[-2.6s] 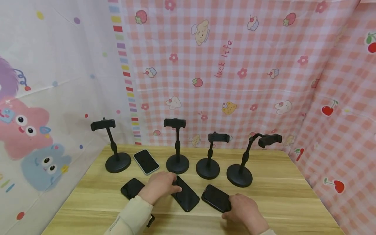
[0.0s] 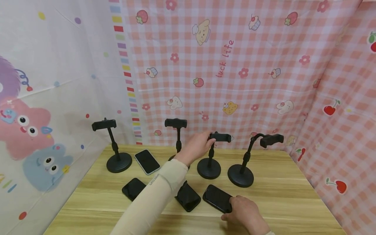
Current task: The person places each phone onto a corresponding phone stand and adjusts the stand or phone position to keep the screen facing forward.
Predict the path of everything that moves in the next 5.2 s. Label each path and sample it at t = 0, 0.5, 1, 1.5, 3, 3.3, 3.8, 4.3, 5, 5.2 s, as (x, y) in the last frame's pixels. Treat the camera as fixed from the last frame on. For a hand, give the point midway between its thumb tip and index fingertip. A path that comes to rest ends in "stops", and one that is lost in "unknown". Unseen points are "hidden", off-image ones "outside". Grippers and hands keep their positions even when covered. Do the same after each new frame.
short black phone stand: (211, 155) (211, 157) (208, 161) (206, 161) stops
left hand: (213, 137) (213, 139) (211, 141) (208, 141) (207, 142) (208, 142) (205, 141) (199, 144) (195, 149) (195, 151)

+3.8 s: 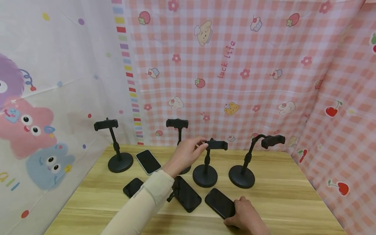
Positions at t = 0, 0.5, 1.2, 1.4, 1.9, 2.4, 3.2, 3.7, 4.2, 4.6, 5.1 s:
black smartphone: (222, 204) (221, 204) (221, 204) (221, 200) (219, 194) (220, 187) (223, 175) (220, 170) (219, 161) (219, 156) (220, 149)
left hand: (207, 141) (200, 145) (197, 149) (196, 152) (196, 148) (196, 148) (198, 149) (200, 147) (206, 145) (208, 145) (211, 148)
right hand: (227, 211) (227, 212) (226, 211) (225, 208) (223, 200) (221, 193) (221, 181) (220, 175) (216, 167) (215, 163) (215, 156)

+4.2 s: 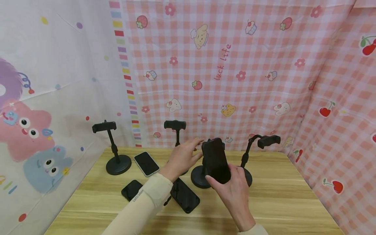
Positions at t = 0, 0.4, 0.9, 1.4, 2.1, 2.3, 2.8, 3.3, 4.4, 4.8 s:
black smartphone: (216, 161) (216, 156) (217, 149) (218, 148) (218, 146) (218, 146) (218, 146) (217, 145) (216, 146) (214, 146)
right hand: (214, 168) (213, 163) (212, 157) (212, 155) (213, 154) (214, 153) (214, 153) (214, 154) (213, 152) (214, 148)

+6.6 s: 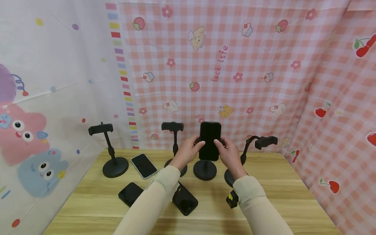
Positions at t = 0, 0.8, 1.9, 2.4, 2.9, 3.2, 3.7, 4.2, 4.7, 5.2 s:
left hand: (202, 141) (201, 141) (201, 142) (201, 142) (202, 141) (201, 141) (200, 149) (199, 153) (197, 160) (197, 163)
right hand: (214, 137) (213, 140) (212, 140) (213, 141) (213, 140) (213, 140) (212, 144) (212, 147) (213, 152) (212, 158)

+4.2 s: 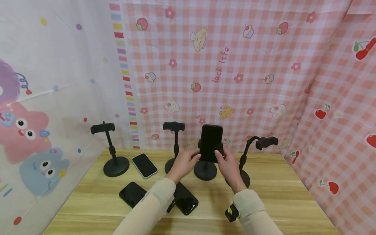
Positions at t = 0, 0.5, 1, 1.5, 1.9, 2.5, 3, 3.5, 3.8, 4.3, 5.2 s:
left hand: (199, 153) (198, 160) (198, 163) (195, 162) (190, 163) (182, 159) (173, 150) (168, 134) (169, 126) (172, 125) (173, 127)
right hand: (213, 147) (213, 152) (213, 158) (213, 165) (211, 173) (211, 183) (211, 194) (212, 205) (212, 205) (212, 205) (208, 204)

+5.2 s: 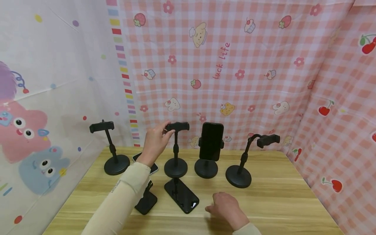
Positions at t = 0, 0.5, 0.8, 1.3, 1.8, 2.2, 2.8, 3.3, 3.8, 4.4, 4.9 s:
right hand: (209, 202) (204, 201) (201, 200) (194, 197) (188, 198) (184, 198) (184, 199) (184, 199) stops

